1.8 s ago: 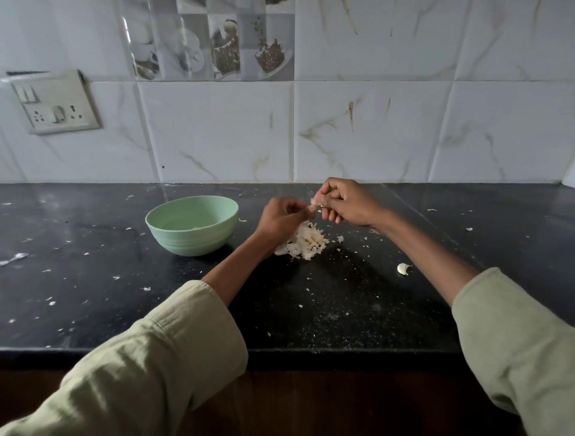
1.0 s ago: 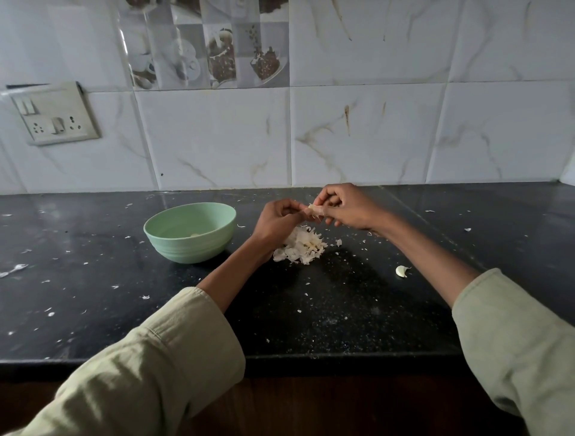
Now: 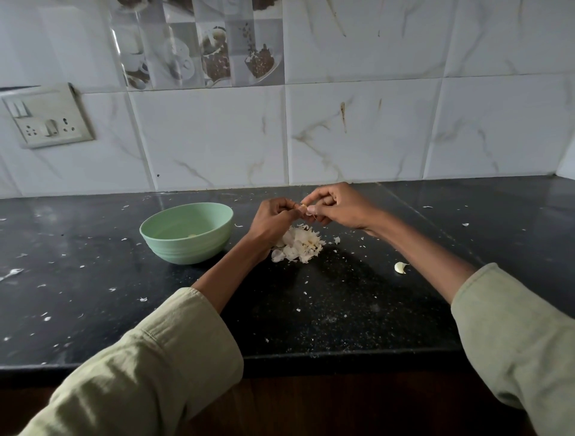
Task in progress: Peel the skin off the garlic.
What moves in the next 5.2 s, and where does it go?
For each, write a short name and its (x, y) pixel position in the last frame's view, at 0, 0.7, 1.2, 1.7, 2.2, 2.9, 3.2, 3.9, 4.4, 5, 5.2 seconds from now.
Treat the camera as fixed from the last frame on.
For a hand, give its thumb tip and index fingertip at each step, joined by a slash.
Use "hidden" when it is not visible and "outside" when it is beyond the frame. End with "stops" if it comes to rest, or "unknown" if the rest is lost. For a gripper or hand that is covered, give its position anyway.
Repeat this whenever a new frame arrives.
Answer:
garlic clove: (309, 210) (309, 204) (307, 195) (305, 197) (306, 201) (307, 204) (311, 205) (303, 199) (304, 199) (304, 201) (306, 204)
left hand: (303, 209)/(303, 214) (306, 206)/(303, 212) (303, 193)/(301, 201) (300, 200)/(298, 213) (298, 202)/(300, 211) (298, 207)/(299, 209) (301, 211)/(301, 206) (305, 206)/(299, 207) (302, 201)/(304, 207) stops
right hand: (311, 211)/(306, 206) (313, 198)/(310, 206) (314, 193)/(315, 195) (308, 199)/(311, 201) (309, 200)/(313, 200) (309, 203)/(313, 203) (317, 202)/(317, 202) (311, 203)/(309, 197) (312, 206)/(311, 196) (306, 199)/(307, 197) (309, 202)/(310, 201)

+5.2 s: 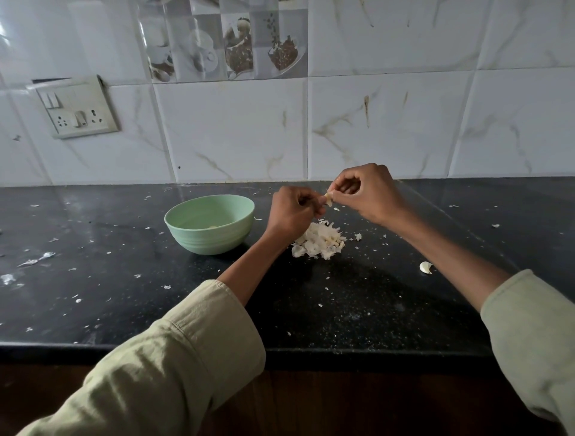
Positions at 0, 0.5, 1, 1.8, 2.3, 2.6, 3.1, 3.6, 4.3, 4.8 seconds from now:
garlic clove: (328, 199) (325, 198) (327, 194) (324, 192) (330, 198) (329, 195) (338, 197) (323, 188) stops
left hand: (321, 199)/(322, 204) (321, 198)/(326, 205) (321, 195)/(321, 197) (329, 197)/(322, 198) (327, 203)/(324, 202) (323, 198)/(324, 200) (331, 202)/(330, 203) (315, 187)/(313, 188) (318, 182)/(320, 192) (314, 193)/(311, 197)
right hand: (331, 197)/(332, 196) (327, 195)/(334, 195) (335, 193)/(331, 198) (334, 197)/(332, 194) (344, 197)/(338, 197) (341, 191)/(336, 191) (345, 184)/(339, 187) (329, 189)/(327, 186) (321, 188)/(328, 184) (317, 192)/(327, 191)

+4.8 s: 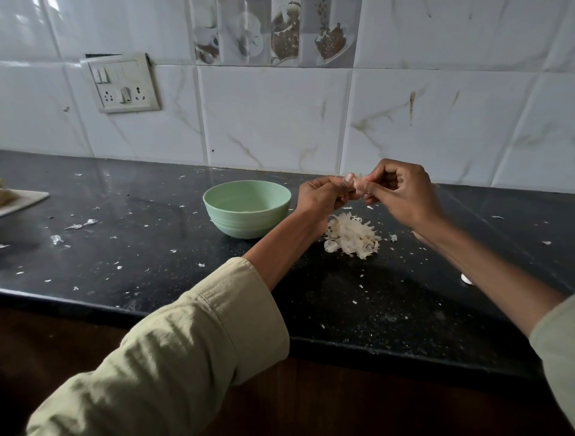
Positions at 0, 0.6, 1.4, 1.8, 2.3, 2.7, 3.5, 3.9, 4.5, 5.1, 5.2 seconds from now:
garlic clove: (358, 183) (359, 184) (357, 187) (356, 183) (364, 176) (371, 183) (364, 186) (367, 191) (377, 197) (371, 198) (366, 196)
left hand: (352, 188)/(350, 191) (353, 181)/(352, 190) (351, 179)/(359, 195) (346, 178)/(351, 191) (355, 174)/(363, 189) (366, 174)/(365, 194) (364, 189)/(354, 192) (354, 191)/(352, 192) (347, 191)/(354, 209) (365, 197)/(371, 197) (348, 170)/(356, 181)
right hand: (358, 187)/(368, 186) (366, 188)/(368, 188) (357, 188)/(369, 189) (361, 185)/(367, 184) (372, 177)/(368, 174) (378, 179)/(372, 178) (368, 186)/(366, 181) (373, 193)/(367, 190) (379, 198)/(377, 196) (370, 200)/(369, 197) (366, 198)/(366, 193)

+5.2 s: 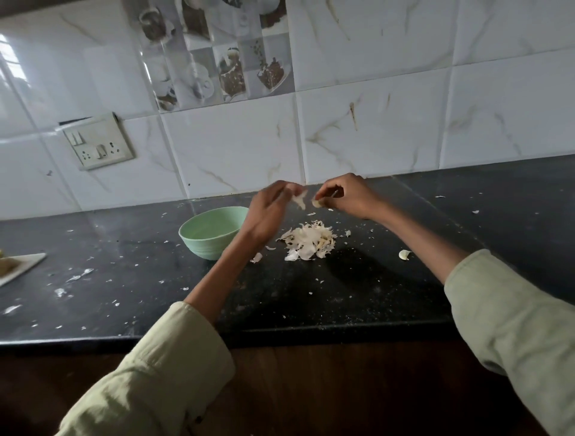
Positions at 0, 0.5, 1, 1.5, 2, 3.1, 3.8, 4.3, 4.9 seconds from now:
garlic clove: (316, 203) (241, 199) (255, 204) hidden hidden hidden hidden hidden hidden
garlic clove: (404, 254) (404, 254) (405, 254) (405, 254) (334, 197) (335, 224) (334, 226) (333, 221) hidden
left hand: (292, 187)/(302, 193) (235, 217)/(235, 209) (245, 205)/(255, 205) (322, 225)/(327, 222) (291, 190)/(304, 205) (305, 203)/(315, 214) stops
right hand: (316, 205)/(316, 201) (245, 196)/(246, 196) (261, 201)/(264, 206) (400, 253)/(397, 242) (330, 206)/(334, 199) (333, 222)/(334, 221) (332, 231)/(334, 223) (332, 222)/(332, 219) (336, 219)/(331, 219)

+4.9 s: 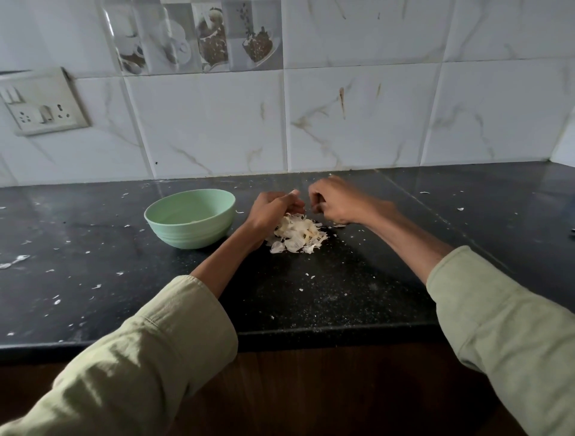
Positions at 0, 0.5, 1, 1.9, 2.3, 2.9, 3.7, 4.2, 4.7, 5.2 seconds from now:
left hand: (294, 191)/(301, 206) (297, 198)/(302, 206) (295, 194)/(296, 200) (296, 194)/(297, 199) (288, 179)/(295, 194) (294, 191)/(291, 197) (284, 187)/(285, 200) (284, 186)/(288, 200) (288, 180)/(288, 199) (286, 175)/(282, 199)
right hand: (324, 210)/(319, 209) (325, 209)/(320, 210) (302, 194)/(305, 191) (301, 192)/(300, 194) (306, 188)/(308, 184) (304, 188)/(305, 185) (303, 196)/(305, 199) (298, 187)/(306, 206) (293, 198)/(300, 199) (291, 183)/(295, 200)

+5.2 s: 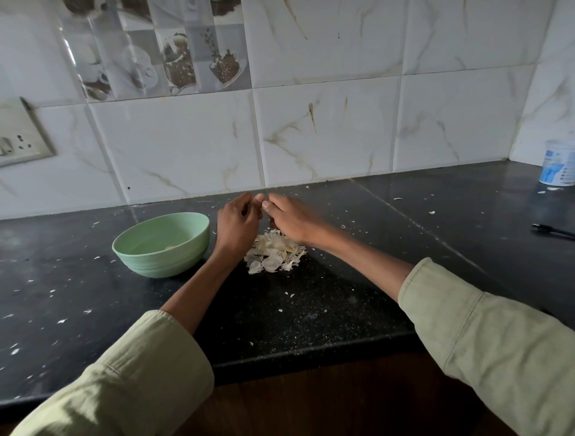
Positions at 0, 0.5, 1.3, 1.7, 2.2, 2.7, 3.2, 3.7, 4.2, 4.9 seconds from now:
garlic clove: (267, 207) (264, 204) (262, 203) (268, 205) (276, 198) (282, 202) (275, 201) (277, 204) (283, 194) (264, 190)
left hand: (259, 193)/(257, 217) (259, 193)/(261, 212) (257, 196)/(262, 215) (263, 196)/(268, 214) (271, 195)/(275, 213) (288, 212)/(276, 210) (276, 209)/(272, 214) (270, 208)/(270, 214) (286, 219)/(275, 222) (259, 189)/(255, 191)
right hand: (266, 201)/(272, 217) (269, 199)/(260, 208) (262, 197)/(268, 206) (272, 202)/(268, 208) (284, 193)/(278, 195) (282, 196)/(280, 200) (274, 201)/(280, 200) (279, 203)/(275, 200) (287, 192)/(280, 191) (272, 187)/(273, 196)

